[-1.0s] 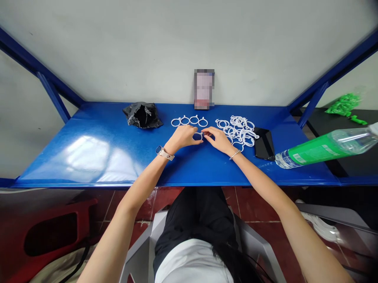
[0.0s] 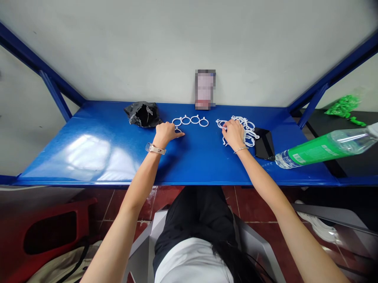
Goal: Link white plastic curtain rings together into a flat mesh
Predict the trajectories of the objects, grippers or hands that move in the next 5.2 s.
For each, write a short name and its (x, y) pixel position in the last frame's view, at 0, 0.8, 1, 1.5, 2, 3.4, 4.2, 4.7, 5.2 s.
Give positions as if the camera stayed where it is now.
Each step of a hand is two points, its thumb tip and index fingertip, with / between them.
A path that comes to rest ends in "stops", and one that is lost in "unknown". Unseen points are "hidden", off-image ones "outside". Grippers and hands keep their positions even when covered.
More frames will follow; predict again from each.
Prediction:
white plastic curtain ring: (227, 130) (207, 130) (205, 133) (206, 131) (204, 128) (203, 130) stops
left hand: (185, 134)/(171, 133) (202, 136)/(203, 124) (207, 140)/(211, 124) (209, 138)/(208, 124) (208, 134)/(207, 122) (213, 137)/(211, 123) (213, 138)/(210, 128) stops
right hand: (224, 127)/(222, 127) (209, 128)/(210, 129) (208, 129)/(207, 129) (210, 126)/(212, 128) (212, 125)/(210, 124) (210, 129)/(209, 129) (210, 130)/(210, 132) stops

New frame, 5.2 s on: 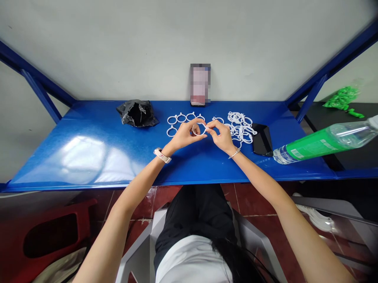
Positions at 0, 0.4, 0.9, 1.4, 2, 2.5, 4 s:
left hand: (209, 135)/(206, 125) (205, 131)/(205, 117) (205, 132)/(202, 117) (207, 131)/(204, 117) (208, 131)/(204, 120) stops

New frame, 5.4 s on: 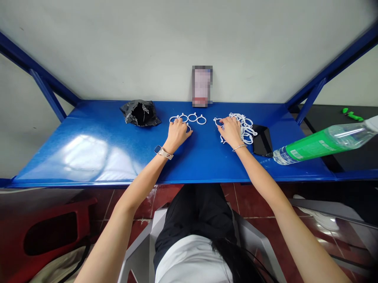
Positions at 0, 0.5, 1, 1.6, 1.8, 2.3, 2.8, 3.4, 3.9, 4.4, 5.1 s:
white plastic curtain ring: (219, 123) (218, 123) (203, 121) (202, 126) (202, 126) (201, 126) (198, 133) (207, 132) (208, 132) (200, 126) (201, 127)
left hand: (190, 131)/(185, 129) (190, 128)/(184, 127) (204, 131)/(203, 120) (209, 132)/(206, 120) (207, 131)/(206, 120) (203, 131)/(206, 120) (207, 129)/(205, 124) (208, 129)/(207, 118) (215, 142)/(213, 125) (205, 132)/(205, 119) (208, 134)/(206, 119)
right hand: (217, 124)/(218, 123) (219, 124)/(217, 127) (205, 126)/(206, 127) (205, 130)/(203, 131) (204, 130)/(202, 131) (206, 126)/(206, 122) (202, 131)/(201, 126) (200, 131)/(203, 137) (201, 132)/(202, 136) (206, 128)/(207, 123) (207, 126)/(207, 127)

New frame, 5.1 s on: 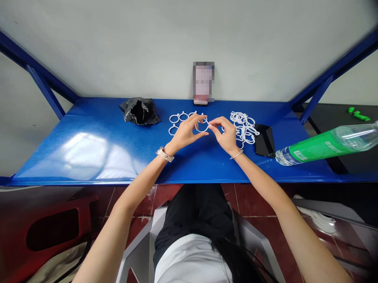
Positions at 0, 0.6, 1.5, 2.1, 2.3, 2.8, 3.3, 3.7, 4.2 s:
white plastic curtain ring: (202, 126) (203, 127) (205, 126) (205, 130) (199, 132) (193, 129) stops
white plastic curtain ring: hidden hidden hidden hidden hidden hidden (228, 119) (221, 125) (213, 127)
left hand: (209, 133)/(207, 118) (207, 131)/(208, 120) (207, 133)/(208, 119) (209, 136)/(205, 126) (203, 136)/(198, 129) (197, 131)/(191, 126) (200, 129)/(193, 121) (207, 132)/(204, 121) (214, 140)/(215, 121)
right hand: (208, 125)/(208, 126) (209, 127)/(210, 129) (212, 122)/(211, 121) (211, 120)/(208, 120) (219, 114)/(215, 116) (218, 127)/(224, 129) (227, 120)/(226, 121) (217, 118)/(220, 124) (213, 120)/(212, 125)

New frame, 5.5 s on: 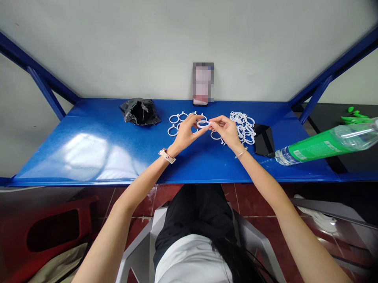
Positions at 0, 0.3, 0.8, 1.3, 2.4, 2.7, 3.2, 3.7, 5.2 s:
left hand: (209, 127)/(205, 119) (206, 123)/(208, 116) (202, 119)/(205, 111) (212, 133)/(208, 115) (209, 132)/(207, 116) (208, 132)/(207, 117) (209, 133)/(206, 118) (209, 131)/(206, 118) (212, 134)/(209, 120)

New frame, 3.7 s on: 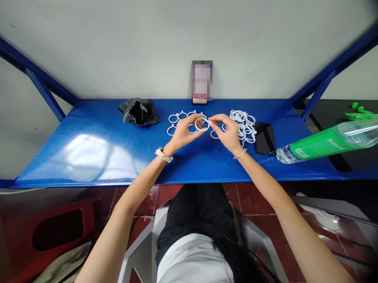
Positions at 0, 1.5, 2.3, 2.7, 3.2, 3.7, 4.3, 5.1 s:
white plastic curtain ring: (202, 124) (202, 126) (202, 131) (202, 133) (201, 128) (201, 128) (201, 127) hidden
white plastic curtain ring: (216, 134) (216, 134) (216, 134) (215, 134) (215, 132) (209, 126) (199, 145) (201, 129)
left hand: (209, 130)/(205, 117) (212, 134)/(208, 119) (206, 135)/(202, 127) (206, 136)/(201, 129) (203, 131)/(198, 126) (209, 134)/(210, 127) (204, 136)/(203, 138) (204, 129)/(204, 118)
right hand: (209, 122)/(208, 121) (209, 124)/(210, 125) (212, 126)/(208, 123) (211, 137)/(213, 129) (211, 135)/(213, 126) (205, 130)/(207, 120) (207, 135)/(203, 134) (201, 133)/(205, 133)

